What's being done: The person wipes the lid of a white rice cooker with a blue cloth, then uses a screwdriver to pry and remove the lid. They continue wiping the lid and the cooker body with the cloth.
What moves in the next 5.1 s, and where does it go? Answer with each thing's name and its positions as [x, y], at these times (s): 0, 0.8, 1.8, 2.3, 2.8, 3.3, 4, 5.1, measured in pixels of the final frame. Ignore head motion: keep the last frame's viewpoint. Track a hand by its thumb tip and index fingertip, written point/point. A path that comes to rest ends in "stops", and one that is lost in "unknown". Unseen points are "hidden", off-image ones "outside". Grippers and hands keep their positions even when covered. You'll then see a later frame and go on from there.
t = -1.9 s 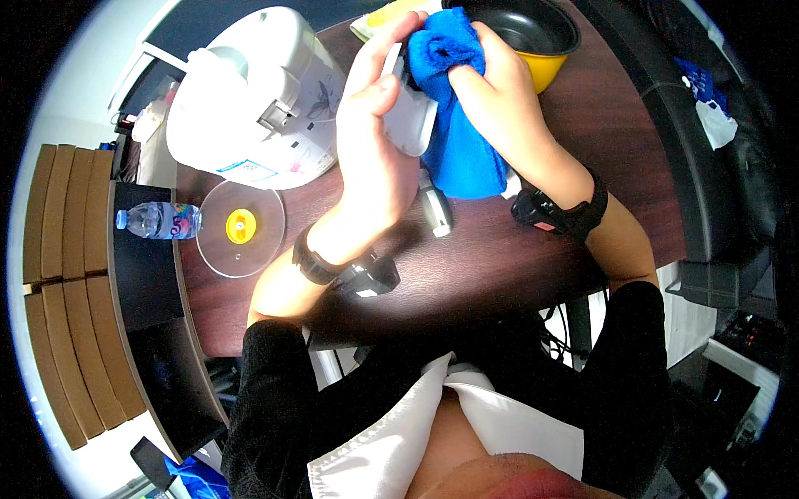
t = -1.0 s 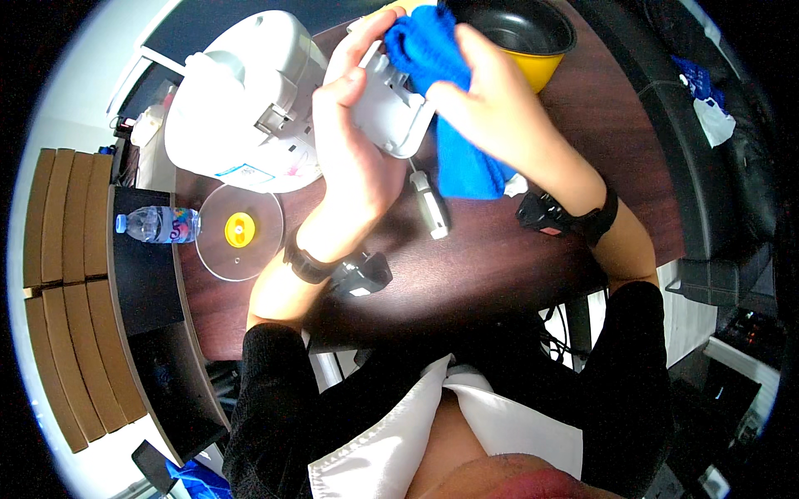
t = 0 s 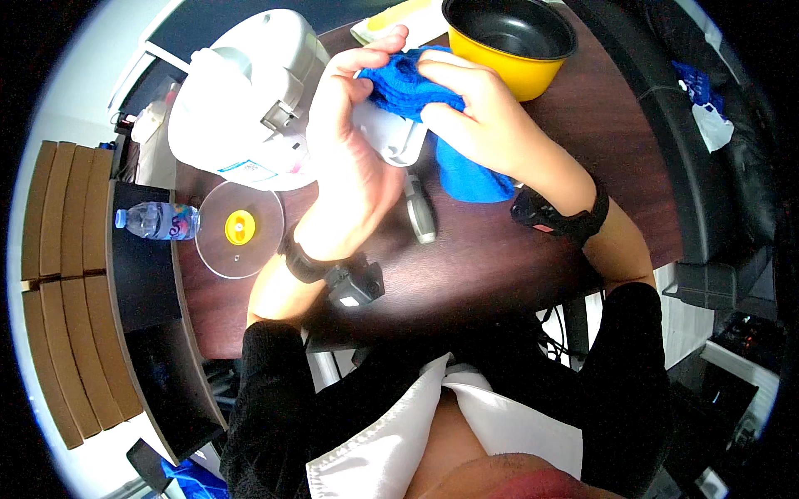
blue cloth: [427, 95] [442, 90] [457, 128] [410, 107] [389, 189] [511, 115] [560, 160] [560, 160]
small white plastic hinge cover: [391, 131] [394, 105] [381, 80] [376, 70] [322, 83] [364, 79] [431, 91] [432, 71]
left hand: [354, 78]/[382, 49] [446, 105]/[403, 24] [404, 63]/[437, 44] [327, 57]/[409, 38] [240, 48]/[309, 27] [364, 63]/[371, 18] [405, 61]/[416, 41] [417, 79]/[423, 86]
right hand: [426, 108]/[411, 78] [433, 97]/[430, 67] [437, 87]/[438, 54] [423, 144]/[401, 87] [416, 191]/[398, 166] [517, 67]/[501, 58] [488, 102]/[497, 96] [450, 56]/[441, 81]

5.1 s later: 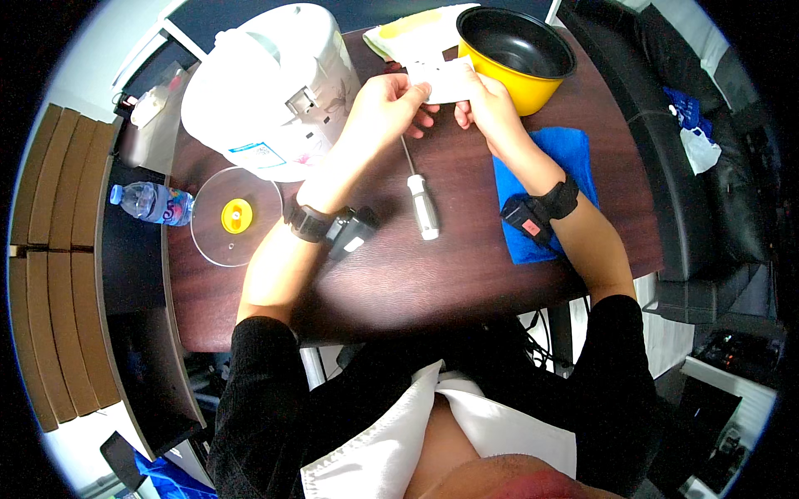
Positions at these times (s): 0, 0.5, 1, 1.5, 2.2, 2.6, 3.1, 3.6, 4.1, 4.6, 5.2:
small white plastic hinge cover: [441, 81] [432, 93] [433, 95] [432, 85] [428, 75] [429, 86] [429, 78] [429, 81] [437, 96] [439, 94] [430, 94]
left hand: [428, 86]/[431, 94] [418, 108]/[408, 126] [412, 100]/[408, 120] [407, 94]/[403, 114] [408, 73]/[405, 96] [418, 98]/[407, 112] [419, 96]/[409, 97] [415, 95]/[405, 86] [412, 101]/[399, 121] [268, 64]/[274, 112] [286, 90]/[225, 31]
right hand: [460, 69]/[448, 91] [455, 81]/[451, 110] [455, 85]/[454, 107] [452, 95]/[453, 112] [454, 84]/[462, 101] [447, 100]/[454, 109] [453, 90]/[447, 104] [447, 96]/[442, 106] [455, 98]/[455, 120] [459, 97]/[452, 112] [459, 106]/[460, 119]

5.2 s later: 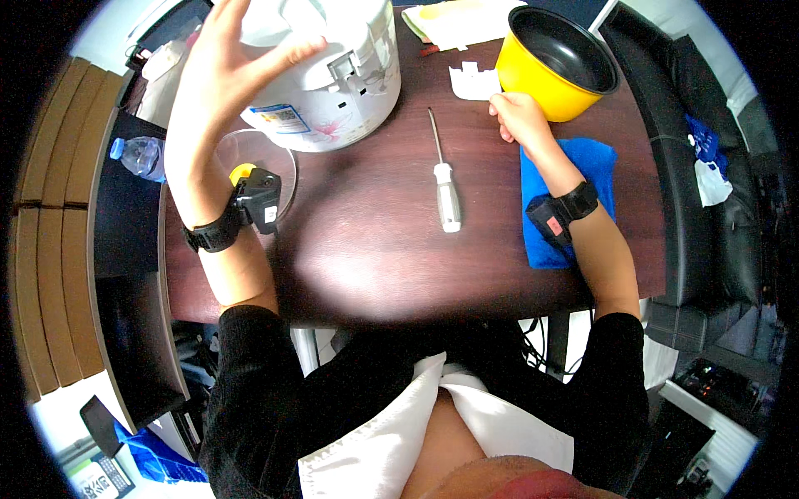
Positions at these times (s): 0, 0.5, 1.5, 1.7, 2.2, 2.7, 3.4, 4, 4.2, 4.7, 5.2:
white rice cooker body: [331, 87] [342, 92] [334, 91] [336, 84] [331, 86] [364, 91] [367, 88] [365, 80] [376, 83] [358, 51] [356, 50]
white rice cooker lid: [300, 31] [304, 36] [316, 30] [315, 23] [298, 30] [324, 23] [333, 25] outside outside outside outside
left hand: [325, 53]/outside [350, 69]/[321, 4] [310, 13]/[270, 5] outside/[276, 5] [245, 44]/[245, 24] [271, 53]/[262, 63] [261, 18]/[271, 21] [316, 26]/[296, 8] [382, 60]/[346, 23] [445, 88]/[399, 81] [440, 85]/[399, 68]
right hand: [492, 100]/[491, 114] [490, 99]/[492, 115] [493, 97]/[493, 112] [496, 71]/[500, 94] outside outside outside/[339, 4] unknown

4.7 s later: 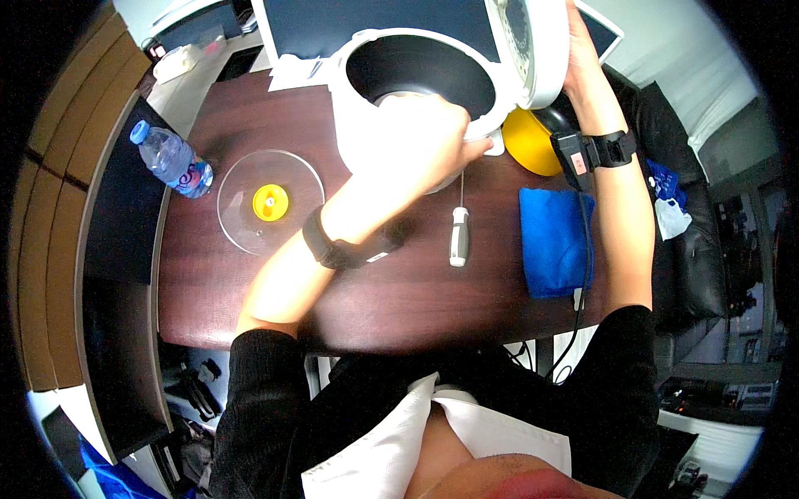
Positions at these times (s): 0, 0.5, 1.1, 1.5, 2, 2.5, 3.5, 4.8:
white rice cooker body: [412, 100] [412, 99] [417, 98] [410, 100] [400, 97] [398, 84] [394, 121] [433, 146]
white rice cooker lid: [531, 47] [536, 58] [525, 55] [466, 47] [555, 78] [497, 62] [375, 16] [416, 52]
left hand: [482, 144]/[444, 133] [481, 142]/[444, 122] [472, 135]/[436, 114] [406, 121]/[378, 100] [393, 126]/[376, 104] [453, 130]/[425, 88] [400, 108]/[370, 84] [459, 151]/[455, 83]
right hand: outside outside outside outside/[526, 9] [646, 89]/[577, 31] [607, 44]/[563, 67] outside [462, 7]/[424, 9]

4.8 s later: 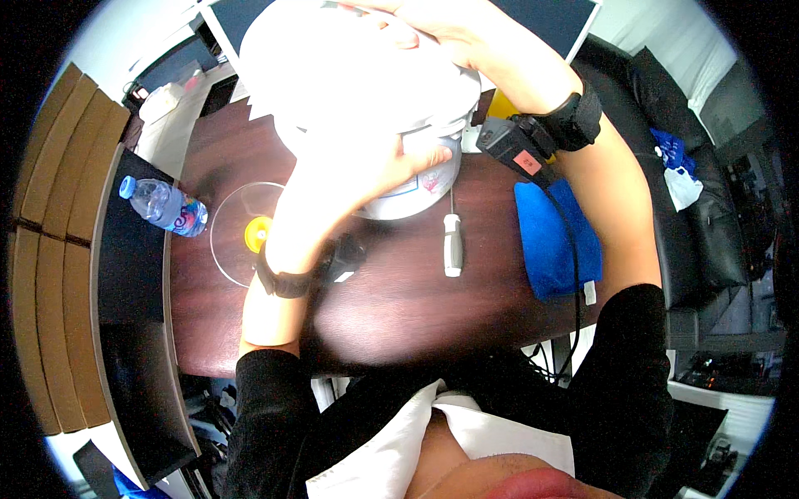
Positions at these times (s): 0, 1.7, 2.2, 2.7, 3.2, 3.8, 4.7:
white rice cooker body: [399, 162] [401, 176] [355, 113] [352, 113] [360, 116] stops
white rice cooker lid: [356, 69] [373, 66] [459, 59] [545, 55] [563, 54] [551, 46] [556, 52]
left hand: [435, 160]/[420, 87] [445, 157]/[419, 103] [425, 134]/[389, 122] [437, 129]/[390, 121] [439, 131]/[394, 122] [433, 132]/[391, 124] [441, 134]/[397, 124]
right hand: [391, 7]/[358, 19] outside outside/[554, 20] [644, 35]/outside [656, 65]/[561, 11] [572, 36]/[568, 63] [575, 34]/[575, 67]

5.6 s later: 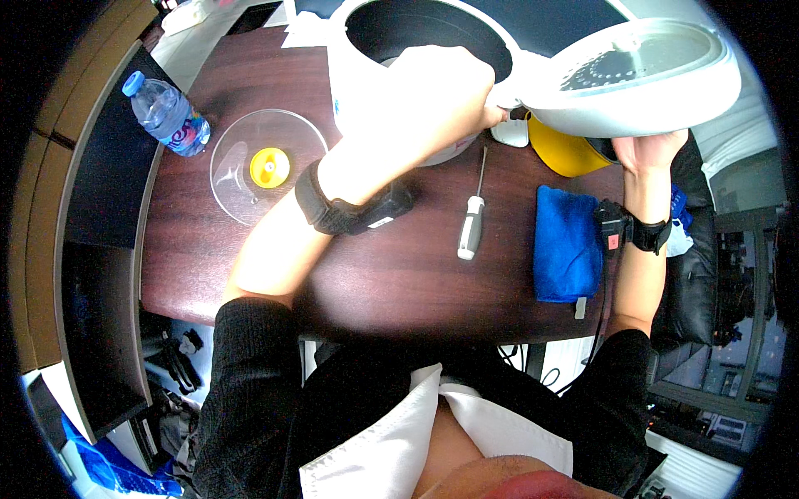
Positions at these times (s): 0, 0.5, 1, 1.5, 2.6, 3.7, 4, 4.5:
white rice cooker body: [422, 72] [422, 68] [418, 70] [417, 65] [440, 108] [464, 96] stops
white rice cooker lid: [634, 79] [635, 83] [627, 77] [615, 71] [490, 19] [460, 20] [461, 20] [479, 30]
left hand: [493, 110]/[462, 93] [495, 105]/[464, 90] [492, 109]/[462, 88] [500, 112]/[452, 92] [519, 91]/[496, 55] [416, 5]/outside outside [455, 9]/outside
right hand: [681, 103]/[637, 58] [707, 123]/[652, 58] [723, 114]/[659, 48] [674, 90]/[632, 67] [600, 19]/[580, 11] [553, 31]/[529, 15] [553, 30]/[537, 11] [561, 28]/[532, 12]

